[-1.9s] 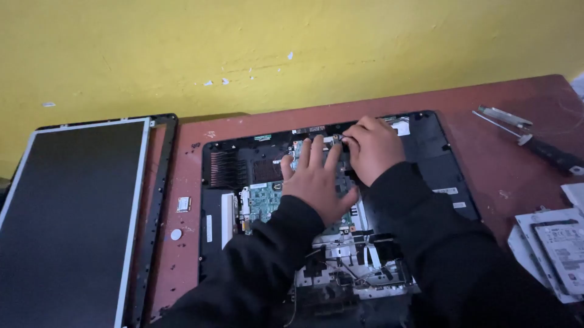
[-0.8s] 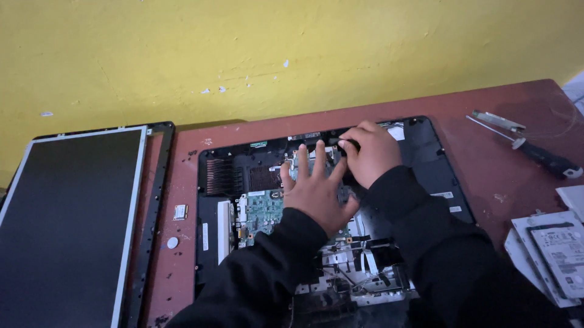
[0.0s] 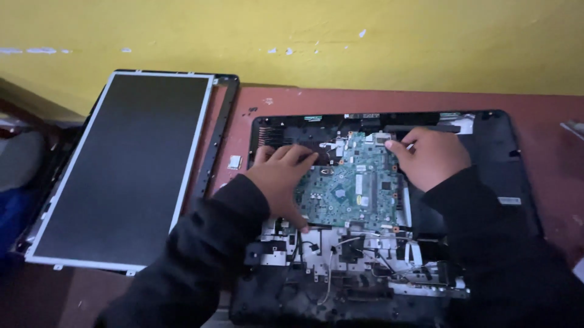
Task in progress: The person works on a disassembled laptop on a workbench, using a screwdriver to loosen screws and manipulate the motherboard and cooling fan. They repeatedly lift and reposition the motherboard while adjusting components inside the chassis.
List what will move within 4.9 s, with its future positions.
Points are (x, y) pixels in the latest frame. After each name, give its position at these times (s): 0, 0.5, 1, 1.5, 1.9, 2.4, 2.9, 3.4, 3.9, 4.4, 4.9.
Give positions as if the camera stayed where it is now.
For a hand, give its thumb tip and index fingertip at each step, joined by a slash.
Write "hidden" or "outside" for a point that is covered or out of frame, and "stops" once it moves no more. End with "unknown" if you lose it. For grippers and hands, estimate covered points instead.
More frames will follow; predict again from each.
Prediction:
green motherboard: (351, 187) (340, 192) (336, 191) (336, 190) (336, 193) (331, 190) (325, 189) stops
black cable with white connector: (315, 247) (315, 247) (315, 247) (315, 247) (315, 247) (315, 247) (315, 247) (312, 251) (324, 251) (338, 251) (351, 254)
left hand: (310, 233)/(314, 157) (306, 245)/(299, 183) (306, 245)/(298, 179) (304, 246)/(299, 177) (306, 245)/(297, 179) (303, 243)/(297, 174) (303, 201)/(300, 174) (303, 199)/(300, 173) (297, 193)/(296, 172) stops
right hand: (390, 145)/(406, 147) (368, 143)/(377, 142) (361, 150)/(369, 139) (360, 151)/(368, 137) (362, 159)/(367, 138) (357, 157)/(363, 134) (334, 279)/(327, 263) (316, 263)/(314, 251) (304, 255)/(309, 261) (359, 265)/(347, 261) (367, 281)/(360, 270)

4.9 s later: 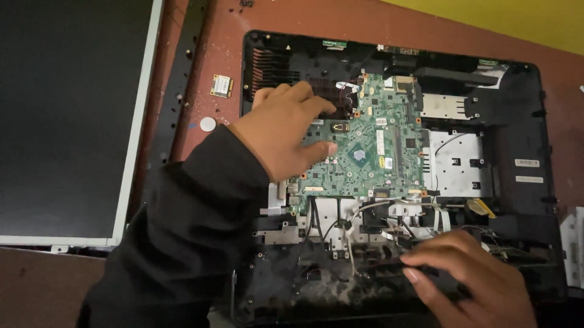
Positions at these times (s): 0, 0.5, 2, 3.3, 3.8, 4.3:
green motherboard: (369, 148) (366, 148) (366, 149) (388, 133) (383, 139) (382, 140)
thin black cable with small white plug: (347, 224) (334, 230) (357, 243) (355, 257) hidden hidden
left hand: (334, 147)/(332, 111) (336, 147)/(334, 112) (334, 154)/(331, 119) (345, 188)/(347, 90) (343, 188)/(347, 97) (341, 188)/(346, 97)
right hand: (409, 272)/(400, 257) (354, 244)/(338, 231) (366, 244)/(353, 244) (363, 254)/(357, 230) (317, 247)/(300, 220) (326, 237)/(331, 227)

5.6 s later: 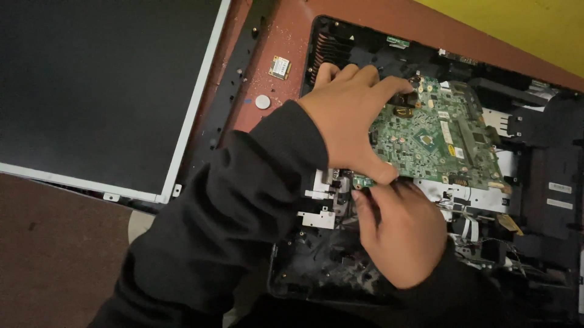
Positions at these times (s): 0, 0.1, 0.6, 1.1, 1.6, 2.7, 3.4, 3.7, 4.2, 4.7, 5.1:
green motherboard: (433, 135) (433, 135) (433, 136) (425, 137) (423, 138) (417, 143) stops
small flat black piece: hidden hidden hidden hidden hidden hidden hidden (370, 184) (370, 193) (387, 188) (425, 191)
left hand: (391, 176)/(409, 88) (389, 176)/(408, 89) (390, 172)/(409, 87) (391, 177)/(407, 86) (388, 178)/(404, 85) (369, 190)/(402, 93) (363, 176)/(391, 119) (360, 173)/(391, 121) stops
right hand: (359, 198)/(371, 212) (358, 196)/(372, 213) (359, 194)/(373, 215) (371, 206)/(362, 194) (361, 197)/(363, 193) (382, 224)/(370, 192) (379, 195)/(372, 189) (392, 184)/(381, 179) (376, 201)/(376, 197) (404, 190)/(401, 182) (441, 197)/(441, 181)

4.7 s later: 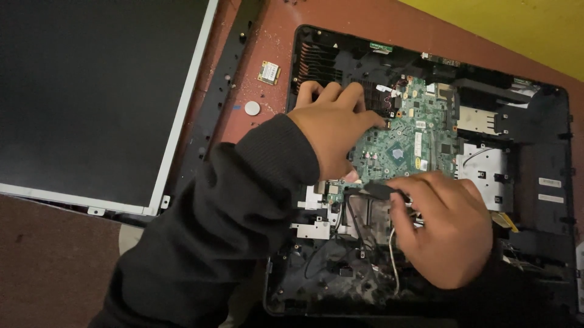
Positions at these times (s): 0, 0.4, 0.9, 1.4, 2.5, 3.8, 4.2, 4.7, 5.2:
green motherboard: (406, 149) (406, 147) (408, 147) (407, 148) (409, 149) (418, 139) stops
small flat black piece: (380, 190) (417, 191) (371, 199) (365, 205) (378, 196) hidden hidden hidden hidden
left hand: (351, 174)/(382, 123) (353, 172)/(382, 121) (351, 173)/(382, 120) (350, 171)/(381, 121) (332, 223)/(388, 133) (372, 198)/(404, 102) (370, 203)/(401, 103) (370, 197)/(400, 94) (367, 194)/(401, 92)
right hand: (397, 191)/(393, 184) (433, 196)/(432, 180) (391, 205)/(384, 196) (367, 212)/(369, 197) (385, 214)/(375, 199) (390, 201)/(382, 188) (378, 193)/(362, 193) (383, 191)/(369, 197) (356, 194)/(368, 191)

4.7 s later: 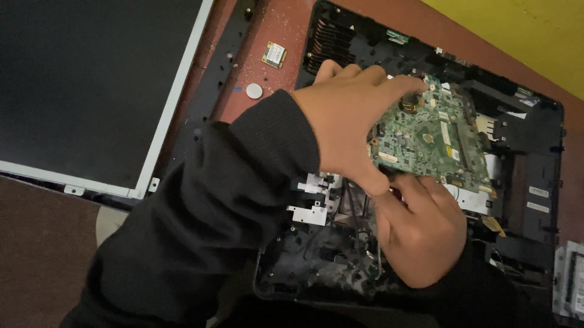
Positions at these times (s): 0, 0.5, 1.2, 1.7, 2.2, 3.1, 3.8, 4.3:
right hand: (393, 186)/(378, 190) (363, 186)/(376, 185) (404, 198)/(382, 195) (379, 200)/(374, 183) (376, 198)/(376, 182) (383, 207)/(368, 182) (380, 208)/(368, 183) (392, 202)/(374, 184)

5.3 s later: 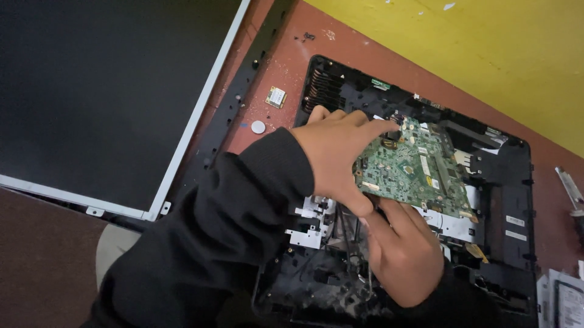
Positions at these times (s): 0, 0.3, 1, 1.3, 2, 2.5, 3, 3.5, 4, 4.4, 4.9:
green motherboard: (414, 166) (414, 166) (414, 168) (414, 169) (412, 167) (412, 167) (414, 168) (415, 168) (410, 171) (408, 172) (400, 172)
left hand: (368, 214)/(398, 126) (366, 215)/(400, 126) (367, 215)/(399, 128) (365, 215)/(398, 128) (363, 215)/(396, 127) (361, 215)/(396, 126) (357, 214)/(398, 127) (356, 216)/(394, 127) (349, 222)/(392, 136) (350, 221)/(393, 135) (337, 219)/(387, 143)
right hand: (366, 218)/(363, 203) (364, 222)/(365, 210) (368, 218)/(362, 203) (364, 215)/(365, 210) (365, 210)/(365, 212) (365, 208)/(365, 212) (359, 212)/(361, 212) (371, 214)/(372, 210) (366, 210)/(366, 219) (363, 223)/(362, 219) (367, 219)/(361, 216)

